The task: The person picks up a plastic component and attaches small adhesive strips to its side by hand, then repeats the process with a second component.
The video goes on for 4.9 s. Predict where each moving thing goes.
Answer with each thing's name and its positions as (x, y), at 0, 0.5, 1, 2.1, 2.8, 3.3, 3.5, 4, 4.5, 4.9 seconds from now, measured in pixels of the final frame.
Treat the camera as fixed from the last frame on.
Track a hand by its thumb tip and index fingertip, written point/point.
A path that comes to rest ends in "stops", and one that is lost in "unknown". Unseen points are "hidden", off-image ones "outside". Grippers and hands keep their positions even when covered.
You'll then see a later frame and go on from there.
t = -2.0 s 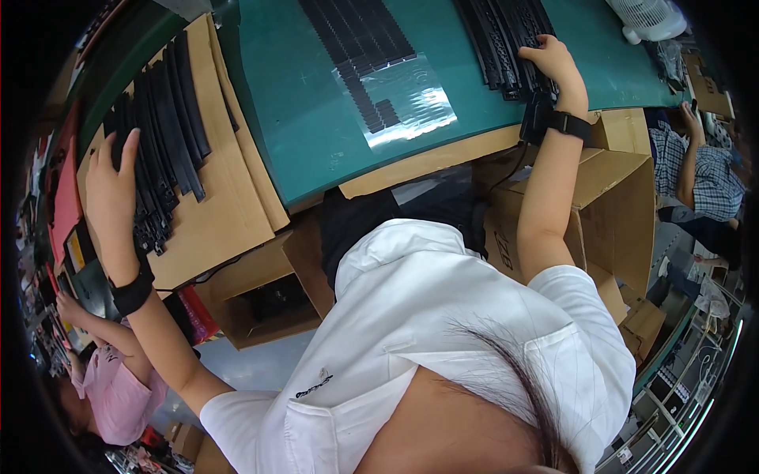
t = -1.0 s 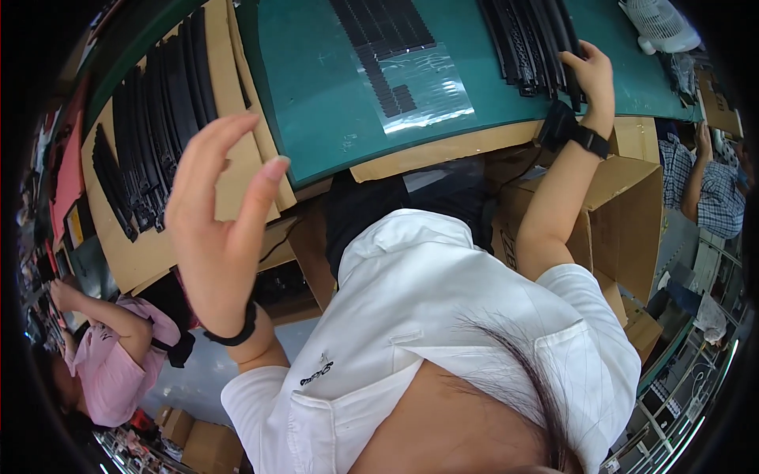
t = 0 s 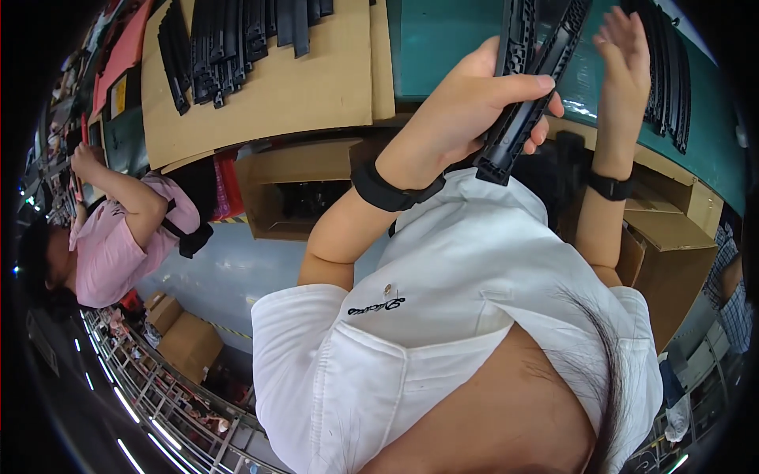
bunch of long black plastic components: (534, 65) (541, 86) (534, 88) (496, 109) (487, 118) (494, 62) (532, 64) (551, 77) (538, 58) (563, 38)
left hand: (549, 63)/(550, 68) (532, 48)/(551, 94) (520, 57)/(537, 109) (443, 48)/(503, 101) (476, 85)/(492, 100) (484, 92)/(503, 86) (518, 102)/(530, 91) (545, 85)/(551, 108) (553, 73)/(547, 96) (584, 144)/(568, 116)
right hand: (588, 18)/outside outside outside (520, 110)/(490, 81) (515, 101)/(496, 82) unknown

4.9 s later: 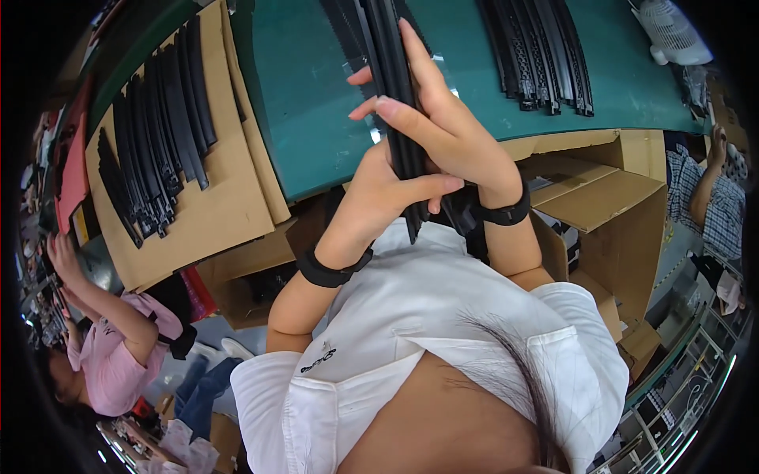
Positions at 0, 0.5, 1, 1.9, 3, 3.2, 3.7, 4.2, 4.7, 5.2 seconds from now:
bunch of long black plastic components: (395, 95) (361, 93) (380, 87) (384, 128) (381, 142) (385, 136) (390, 133) (378, 145) (394, 146) (389, 153)
left hand: (455, 183)/(437, 159) (405, 156)/(388, 146) (416, 165)/(400, 155) (329, 137)/(386, 138) (347, 177)/(401, 178) (360, 176)/(408, 180) (403, 172)/(412, 173) (403, 157)/(417, 159) (405, 159)/(423, 164) (425, 177)/(433, 175)
right hand: (386, 103)/(371, 52) (499, 45)/(531, 25) (517, 55)/(541, 40) (406, 51)/(391, 35) (427, 27)/outside (438, 28)/outside (401, 57)/(383, 40) (388, 76)/(367, 52) (372, 64)/(373, 55) (373, 66)/(357, 59)

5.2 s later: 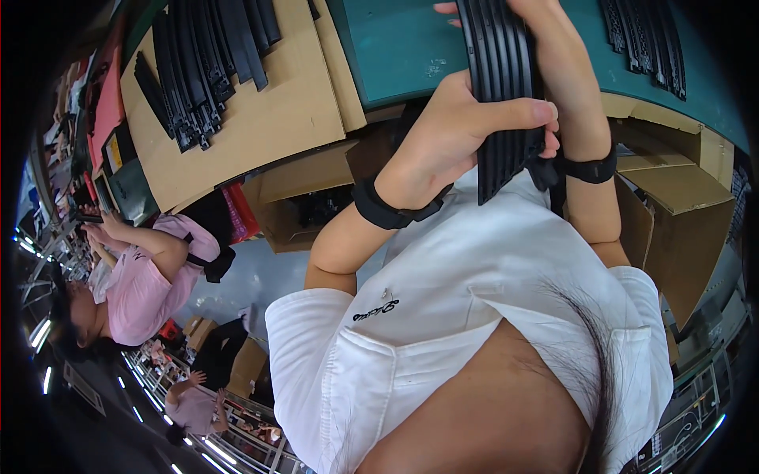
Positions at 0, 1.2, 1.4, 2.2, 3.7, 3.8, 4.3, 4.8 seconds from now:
bunch of long black plastic components: (505, 65) (607, 70) (599, 71) (626, 90) (633, 86) (635, 91) (643, 102) (610, 76)
small black adhesive strip: hidden hidden hidden hidden hidden hidden (495, 36) (481, 46)
left hand: (546, 101)/(549, 103) (499, 27)/(492, 23) (498, 23)/(489, 22) (583, 87)/(572, 76) (629, 115)/(588, 124) (627, 115)/(595, 131) (526, 124)/(518, 78) (486, 55)/(479, 43)
right hand: outside (650, 36)/(617, 7) (636, 25)/outside (658, 17)/(638, 7) (676, 35)/(648, 11) (671, 43)/(636, 8) (700, 73)/(673, 35) (653, 36)/(625, 10)

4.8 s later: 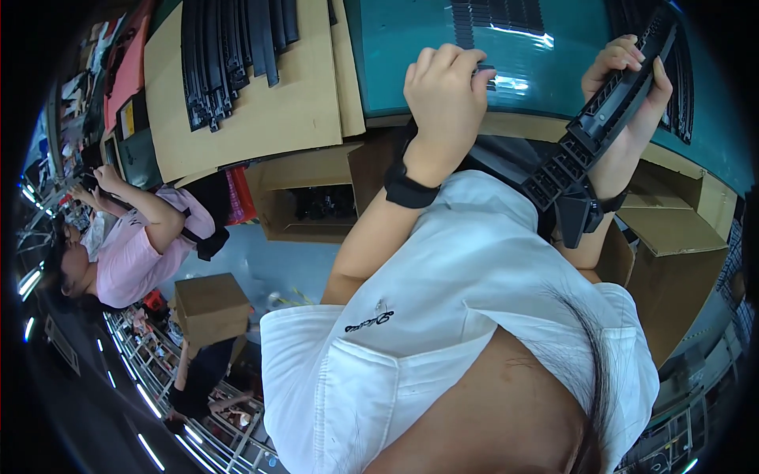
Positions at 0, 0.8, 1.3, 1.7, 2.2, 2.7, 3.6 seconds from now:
bunch of long black plastic components: (611, 109) (599, 123) (605, 132) (607, 135) (609, 138) (611, 142) (630, 121)
left hand: (491, 77)/(485, 65) (532, 110)/(532, 110) (546, 129)/(539, 123) (555, 136)/(545, 126) (565, 143)/(552, 126) (574, 149)/(558, 123) (519, 76)/(498, 62)
right hand: (660, 72)/(635, 44) (653, 50)/(631, 40) (652, 42)/(634, 44) unknown

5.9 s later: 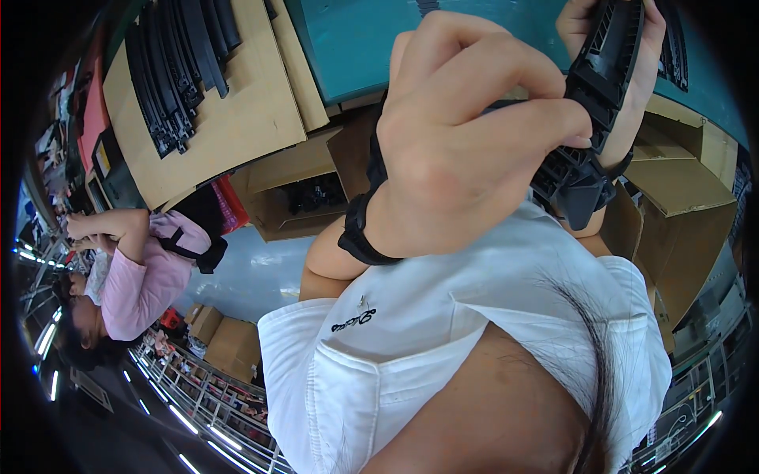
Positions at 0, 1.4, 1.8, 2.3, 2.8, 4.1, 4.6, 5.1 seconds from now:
bunch of long black plastic components: (602, 83) (622, 104) (611, 94) (594, 77) (584, 75) (600, 98) hidden hidden
left hand: (546, 116)/(552, 118) (608, 134)/(579, 94) (594, 127)/(577, 65) (463, 31)/(454, 24) (447, 33)/(441, 28) (540, 112)/(535, 93) (546, 103)/(544, 85) (558, 95)/(561, 79)

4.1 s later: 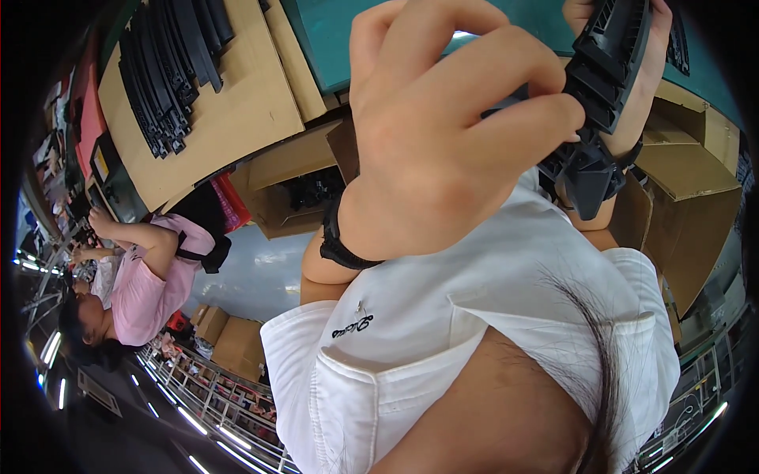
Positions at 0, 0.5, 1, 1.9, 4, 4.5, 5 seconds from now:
bunch of long black plastic components: (602, 77) hidden hidden (605, 51) (614, 78) (614, 82) (614, 87)
left hand: (544, 86)/(538, 69) (550, 77)/(546, 61) (562, 67)/(563, 55) (469, 23)/(458, 15) (542, 149)/(582, 143) (551, 141)/(562, 130) (589, 137)/(570, 156)

